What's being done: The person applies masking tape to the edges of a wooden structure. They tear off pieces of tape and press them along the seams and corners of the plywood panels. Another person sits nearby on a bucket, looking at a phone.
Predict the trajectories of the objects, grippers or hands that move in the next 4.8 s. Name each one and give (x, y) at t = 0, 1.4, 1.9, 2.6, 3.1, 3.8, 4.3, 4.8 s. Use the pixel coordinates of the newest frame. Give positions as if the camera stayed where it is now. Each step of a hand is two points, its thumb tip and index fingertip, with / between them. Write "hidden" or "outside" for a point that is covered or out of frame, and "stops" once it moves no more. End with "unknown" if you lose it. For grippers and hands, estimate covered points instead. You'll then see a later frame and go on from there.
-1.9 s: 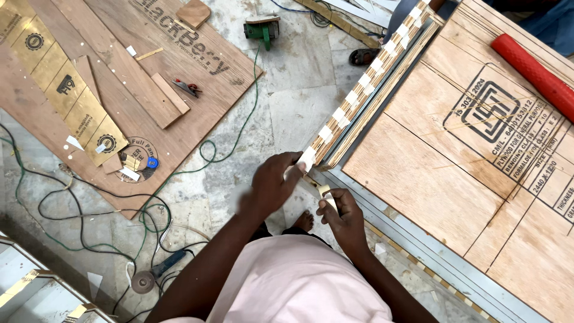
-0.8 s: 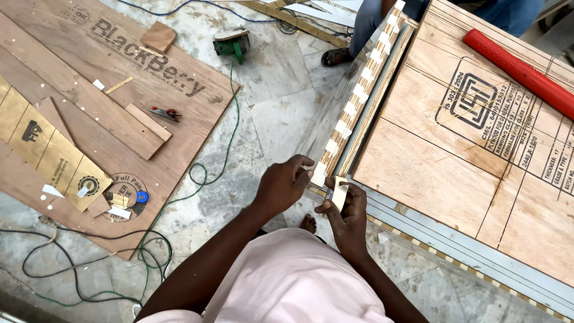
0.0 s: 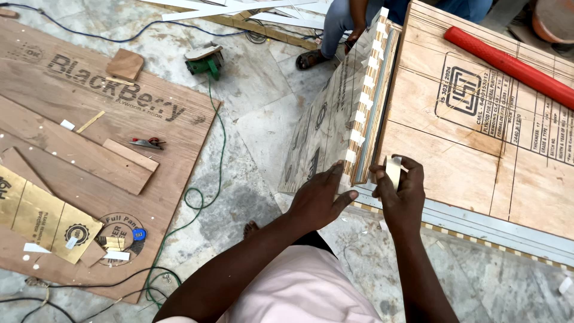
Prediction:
roll of masking tape: (392, 172) (373, 155) (337, 138) (305, 144) (315, 145) (319, 150) (308, 155) (300, 159)
left hand: (356, 194)/(338, 163) (368, 55)/(366, 53) (366, 56)/(359, 42) (364, 86)/(351, 79) (353, 59)/(362, 47) (322, 95)/(341, 83) (301, 120)/(313, 104) (294, 122)/(299, 134)
right hand: (382, 170)/(395, 161) (367, 119)/(394, 117) (338, 87)/(364, 94) (317, 92)/(338, 106) (330, 93)/(343, 106) (330, 113)/(331, 114) (320, 123)/(320, 123) (312, 130)/(312, 130)

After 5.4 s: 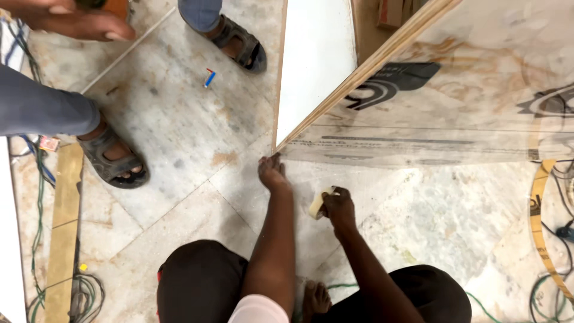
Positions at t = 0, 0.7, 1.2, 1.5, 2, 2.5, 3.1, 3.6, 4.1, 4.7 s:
roll of masking tape: (320, 204) (294, 194) (289, 219) (289, 219) (289, 219) (289, 219) (289, 219) (289, 219) hidden hidden
left hand: (264, 158)/(269, 155) (299, 181)/(297, 183) (274, 132)/(273, 136) (311, 122)/(308, 139) (370, 135)/(367, 128) (275, 118)/(321, 126) (290, 133)/(321, 134) (338, 166)/(324, 144) (341, 165)/(330, 144) (341, 176)/(330, 154)
right hand: (323, 192)/(333, 188) (299, 200)/(311, 168) (403, 175)/(384, 175) (428, 160)/(407, 160) (371, 155)/(360, 153) (363, 188)/(361, 171) (339, 182)/(312, 170) (445, 102)/outside outside unknown

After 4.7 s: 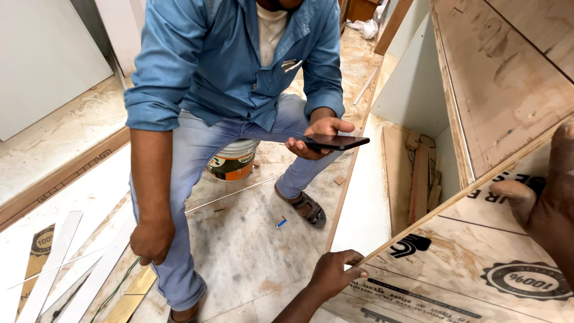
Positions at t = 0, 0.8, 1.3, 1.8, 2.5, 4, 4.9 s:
left hand: (367, 276)/(361, 262) (368, 276)/(361, 261) (365, 273)/(360, 260) (368, 278)/(363, 265) (368, 283)/(362, 269) (363, 258)/(360, 253) (363, 255)/(354, 245)
right hand: (478, 183)/(551, 122) (430, 216)/(462, 172) (374, 257)/(363, 228) (458, 192)/(483, 138) (420, 225)/(431, 180) (333, 310)/(318, 291) (566, 209)/outside

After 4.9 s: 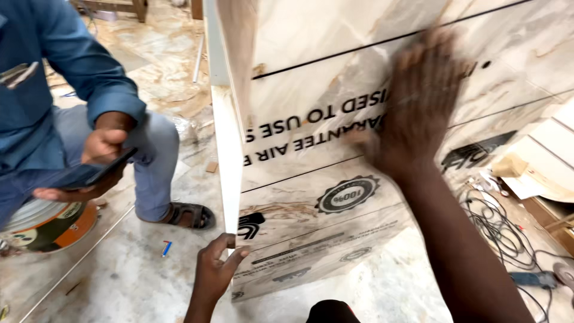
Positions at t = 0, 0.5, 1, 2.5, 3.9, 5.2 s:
left hand: (246, 250)/(236, 244) (248, 249)/(237, 247) (243, 249)/(233, 247) (244, 245)/(236, 239) (256, 241)/(237, 235) (256, 245)/(247, 236)
right hand: (347, 137)/(403, 63) (406, 176)/(454, 150) (526, 85)/outside (468, 99)/(538, 65) (357, 235)/(346, 223) (239, 305)/(235, 299)

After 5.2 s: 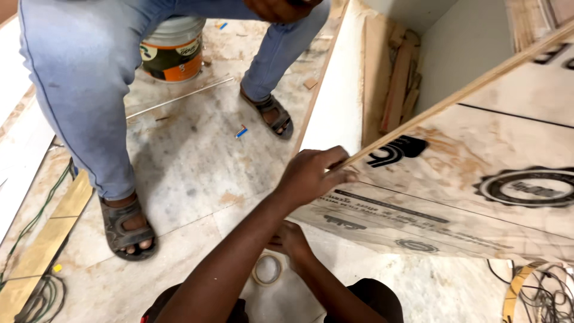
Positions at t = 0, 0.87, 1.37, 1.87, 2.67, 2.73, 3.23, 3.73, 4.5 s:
left hand: (355, 179)/(342, 166) (365, 187)/(342, 168) (368, 180)/(357, 154) (397, 186)/(378, 156) (400, 173)/(401, 136) (402, 173)/(402, 129) (348, 111)/(350, 103) (370, 148)/(357, 122) (364, 108)/(336, 116)
right hand: (280, 225)/(277, 218) (308, 237)/(294, 215) (357, 211)/(336, 193) (281, 213)/(264, 207) (263, 247)/(241, 230) (265, 245)/(242, 228) (315, 196)/(286, 189) (462, 62)/outside (473, 101)/(536, 61)

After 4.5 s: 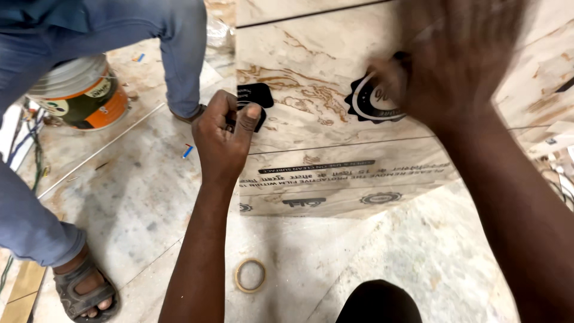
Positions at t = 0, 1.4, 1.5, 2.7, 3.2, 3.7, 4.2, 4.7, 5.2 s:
roll of masking tape: (250, 275) (250, 275) (250, 275) (250, 275) (250, 275) hidden hidden hidden (249, 295)
left hand: (256, 104)/(238, 121) (258, 124)/(258, 138) (262, 126)/(260, 139) (244, 228)/(259, 242) (288, 192)/(270, 200) (201, 170)/(212, 177) (268, 195)/(239, 173) (319, 148)/(293, 127) (304, 156)/(285, 141)
right hand: (379, 61)/outside (364, 232)/(351, 219) (356, 232)/(343, 219) (288, 222)/(266, 207) (349, 113)/(349, 29) (311, 158)/(302, 122) (247, 247)/(247, 243) (230, 220)/(228, 216) (251, 183)/(247, 180)

